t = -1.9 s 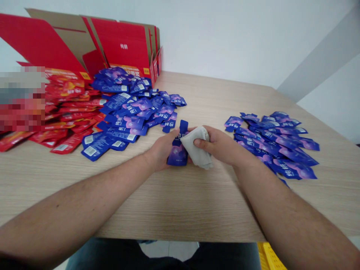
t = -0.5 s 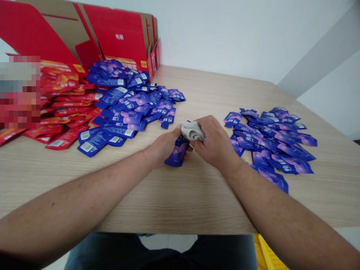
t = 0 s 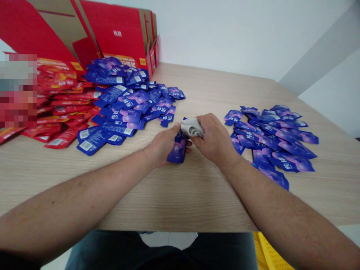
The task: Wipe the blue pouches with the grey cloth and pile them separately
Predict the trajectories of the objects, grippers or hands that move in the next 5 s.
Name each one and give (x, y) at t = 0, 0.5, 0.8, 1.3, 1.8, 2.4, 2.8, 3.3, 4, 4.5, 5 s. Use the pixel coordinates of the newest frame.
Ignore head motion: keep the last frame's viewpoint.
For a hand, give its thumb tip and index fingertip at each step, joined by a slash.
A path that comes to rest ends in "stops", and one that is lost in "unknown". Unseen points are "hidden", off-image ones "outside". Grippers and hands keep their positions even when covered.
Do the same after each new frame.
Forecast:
grey cloth: (192, 128) (174, 151) (185, 143) (177, 155) (190, 132) (204, 123) (182, 146) (197, 128) (194, 142) (195, 145) (193, 146)
blue pouch: (178, 147) (174, 132) (173, 134) (172, 132) (179, 147) (183, 145) (179, 146) (182, 148) (166, 132) (165, 128) (157, 128)
left hand: (178, 123)/(189, 129) (169, 117)/(183, 119) (165, 114)/(182, 117) (166, 112)/(181, 114) (178, 121)/(190, 130) (186, 133)/(187, 130) (181, 130)/(179, 131) (182, 129)/(181, 133) (166, 119)/(168, 120) (161, 137)/(165, 134) (154, 128)/(159, 125)
right hand: (190, 133)/(190, 129) (179, 153)/(173, 146) (187, 148)/(182, 141) (183, 156)/(176, 151) (188, 138)/(188, 133) (200, 123)/(206, 121) (185, 151)/(179, 145) (196, 130)/(196, 125) (189, 146)/(188, 141) (189, 148)/(189, 146) (188, 148)/(189, 146)

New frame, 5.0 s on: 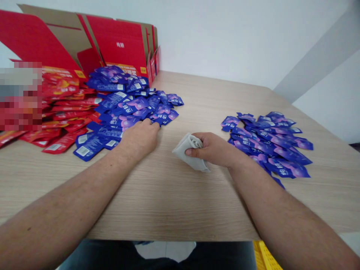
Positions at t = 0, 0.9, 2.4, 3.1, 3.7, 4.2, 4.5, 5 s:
grey cloth: (190, 151) (211, 134) (200, 141) (206, 155) (201, 146) (184, 153) (201, 130) (181, 149)
blue pouch: (155, 134) (143, 134) stops
blue pouch: (230, 122) (230, 122) (186, 147) (188, 153) (184, 135) (173, 136) (179, 148) (176, 145)
left hand: (152, 134)/(157, 131) (165, 142)/(169, 140) (182, 153)/(177, 144) (177, 153)/(179, 144) (173, 131)/(179, 124) (177, 128)/(185, 124) (174, 125)/(191, 137) (171, 126)/(187, 131)
right hand: (185, 154)/(186, 151) (207, 133)/(210, 132) (192, 141)/(193, 137) (199, 155)/(197, 156) (194, 141)/(192, 141) (178, 151)/(180, 148) (196, 130)/(199, 127) (187, 150)/(180, 143)

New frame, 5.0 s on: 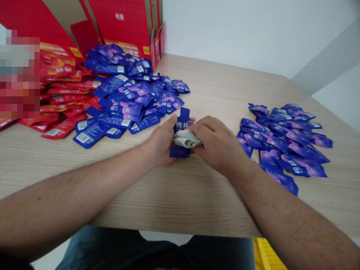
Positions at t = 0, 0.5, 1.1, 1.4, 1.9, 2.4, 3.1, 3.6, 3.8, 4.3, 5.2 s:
grey cloth: (187, 140) (186, 139) (223, 112) (182, 161) (218, 119) (212, 125) (212, 124) (211, 124) (211, 125) (207, 128) (205, 130)
blue pouch: (181, 135) (178, 136) (191, 147) (183, 131) (186, 133) (180, 114) (186, 122) (178, 121) (178, 115) (175, 109) (175, 109)
left hand: (176, 114)/(194, 121) (175, 113)/(192, 120) (190, 133)/(192, 134) (178, 122)/(179, 126) (179, 120)/(179, 123) (174, 108)/(177, 111) (176, 120)/(180, 122) (169, 124)/(169, 128) (171, 126)/(178, 123) (181, 129)/(177, 118) (179, 128)/(178, 118)
right hand: (193, 141)/(185, 134) (191, 143)/(185, 137) (217, 115)/(222, 111) (186, 163)/(180, 160) (215, 117)/(218, 117) (208, 124)/(210, 124) (209, 123)/(211, 123) (208, 124)/(211, 124) (208, 124)/(210, 124) (205, 128)/(207, 127) (202, 130)/(205, 129)

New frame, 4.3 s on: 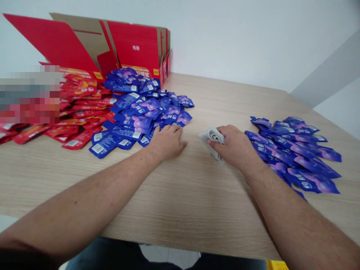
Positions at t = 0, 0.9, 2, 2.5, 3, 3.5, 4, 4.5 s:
grey cloth: (211, 140) (210, 142) (250, 118) (256, 113) (255, 112) (245, 122) (227, 131) (228, 132)
blue pouch: (248, 157) (248, 157) (248, 157) (253, 153) (218, 149) (192, 142) stops
left hand: (187, 141)/(183, 130) (185, 140)/(184, 130) (192, 149)/(196, 144) (259, 161)/(240, 145) (213, 157)/(209, 146) (194, 149)/(198, 139) (193, 151)/(200, 138) (194, 145)/(199, 139)
right hand: (210, 140)/(212, 140) (207, 142)/(210, 142) (247, 117)/(250, 117) (256, 113)/(259, 111) (255, 112)/(259, 109) (243, 119)/(246, 119) (224, 127)/(227, 127) (225, 129)/(229, 129)

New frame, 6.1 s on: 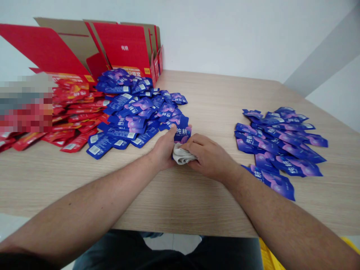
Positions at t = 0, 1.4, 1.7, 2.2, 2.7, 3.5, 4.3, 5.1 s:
grey cloth: (183, 154) (198, 133) (190, 144) (183, 157) (205, 135) (193, 143) (186, 170) (195, 155)
blue pouch: (182, 137) (185, 143) (186, 141) (183, 137) (183, 138) (189, 144) (183, 136) (174, 124)
left hand: (177, 124)/(191, 126) (179, 126)/(195, 130) (182, 127)/(197, 130) (178, 123)/(192, 127) (188, 130)/(188, 129) (189, 131)/(188, 135) (178, 124)/(178, 127) (171, 113)/(173, 123)
right hand: (189, 158)/(179, 152) (199, 138)/(196, 131) (193, 148)/(187, 140) (189, 160)/(178, 153) (203, 137)/(202, 132) (196, 147)/(190, 140) (191, 171)/(182, 170) (201, 157)/(193, 154)

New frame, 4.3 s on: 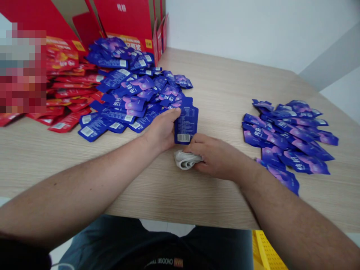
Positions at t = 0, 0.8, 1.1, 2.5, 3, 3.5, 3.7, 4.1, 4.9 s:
grey cloth: (187, 160) (198, 144) (197, 144) hidden hidden (183, 145) (184, 145) (201, 134) (198, 133)
blue pouch: (186, 122) (179, 107) (174, 62) hidden hidden hidden hidden hidden hidden
blue pouch: (282, 178) (282, 178) (282, 178) (282, 178) (282, 179) (269, 134) (232, 93) (189, 126) (194, 143)
left hand: (182, 109)/(182, 112) (176, 93)/(177, 106) (173, 53)/(174, 65) (263, 149)/(256, 150) (255, 166)/(258, 161) (243, 119)/(250, 117) (212, 60)/(211, 57) (181, 100)/(179, 102) (195, 112)/(191, 119)
right hand: (193, 161)/(183, 159) (204, 147)/(196, 143) (204, 148)/(197, 145) unknown

